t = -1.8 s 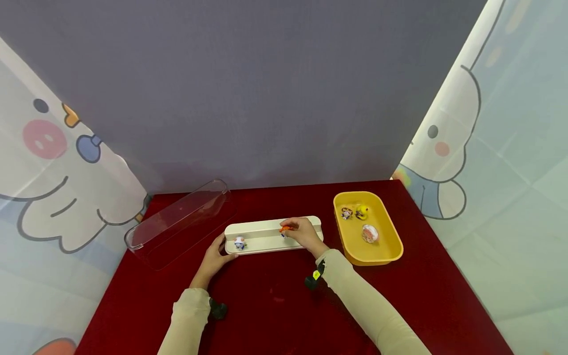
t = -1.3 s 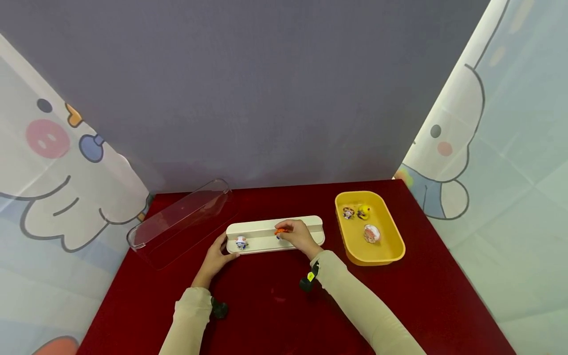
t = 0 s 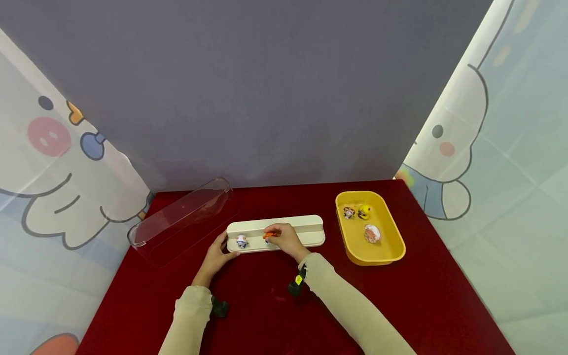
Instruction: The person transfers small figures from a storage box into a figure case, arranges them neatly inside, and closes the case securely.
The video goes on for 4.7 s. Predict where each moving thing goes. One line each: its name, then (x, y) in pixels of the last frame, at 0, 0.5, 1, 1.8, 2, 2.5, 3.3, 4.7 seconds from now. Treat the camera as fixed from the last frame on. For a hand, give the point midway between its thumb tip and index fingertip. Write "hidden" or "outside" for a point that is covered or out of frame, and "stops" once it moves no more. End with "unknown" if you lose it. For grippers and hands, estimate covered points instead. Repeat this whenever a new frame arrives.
orange-haired figure: (268, 237) (265, 237) (263, 237) (259, 237) stops
right hand: (262, 239) (259, 240) (258, 239) (251, 240) stops

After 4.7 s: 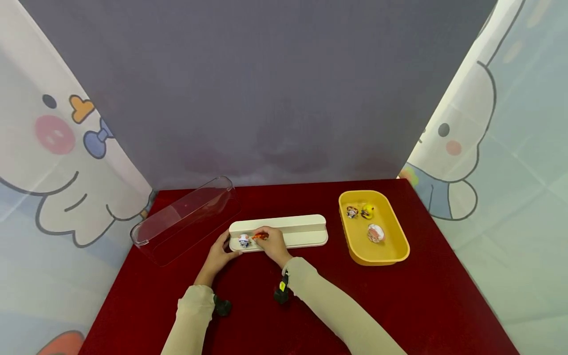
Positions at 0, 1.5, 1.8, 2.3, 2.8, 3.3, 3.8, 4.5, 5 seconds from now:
right hand: (251, 240) (260, 238) (265, 236) (274, 230) (290, 221) (307, 212) (326, 204) (346, 199) (348, 201)

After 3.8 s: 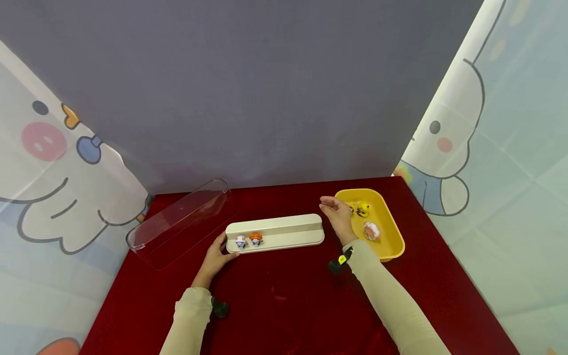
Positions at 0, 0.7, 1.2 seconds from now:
right hand: (321, 203) (342, 198) (344, 199)

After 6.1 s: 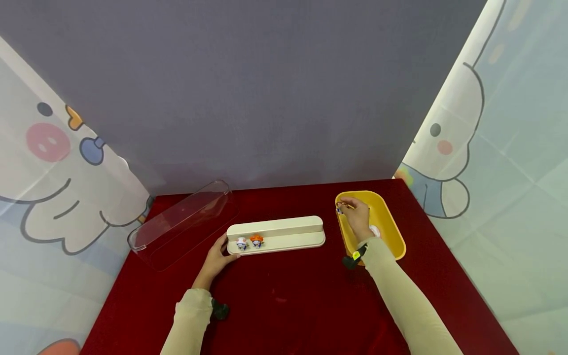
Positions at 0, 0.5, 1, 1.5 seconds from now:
right hand: (341, 204) (337, 206) (332, 207) (330, 208)

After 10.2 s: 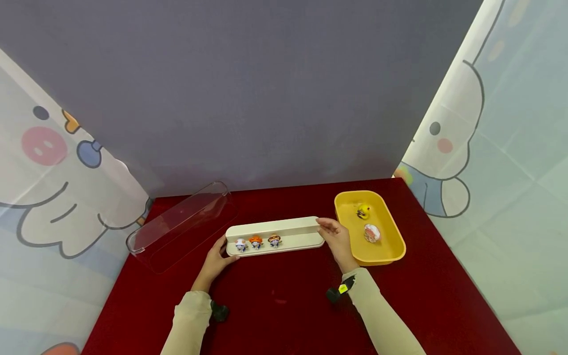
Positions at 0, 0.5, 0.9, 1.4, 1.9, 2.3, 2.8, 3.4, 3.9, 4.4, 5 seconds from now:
right hand: (318, 227) (334, 222) (349, 220) (363, 215) (373, 214) (376, 216) (372, 219) (369, 226) stops

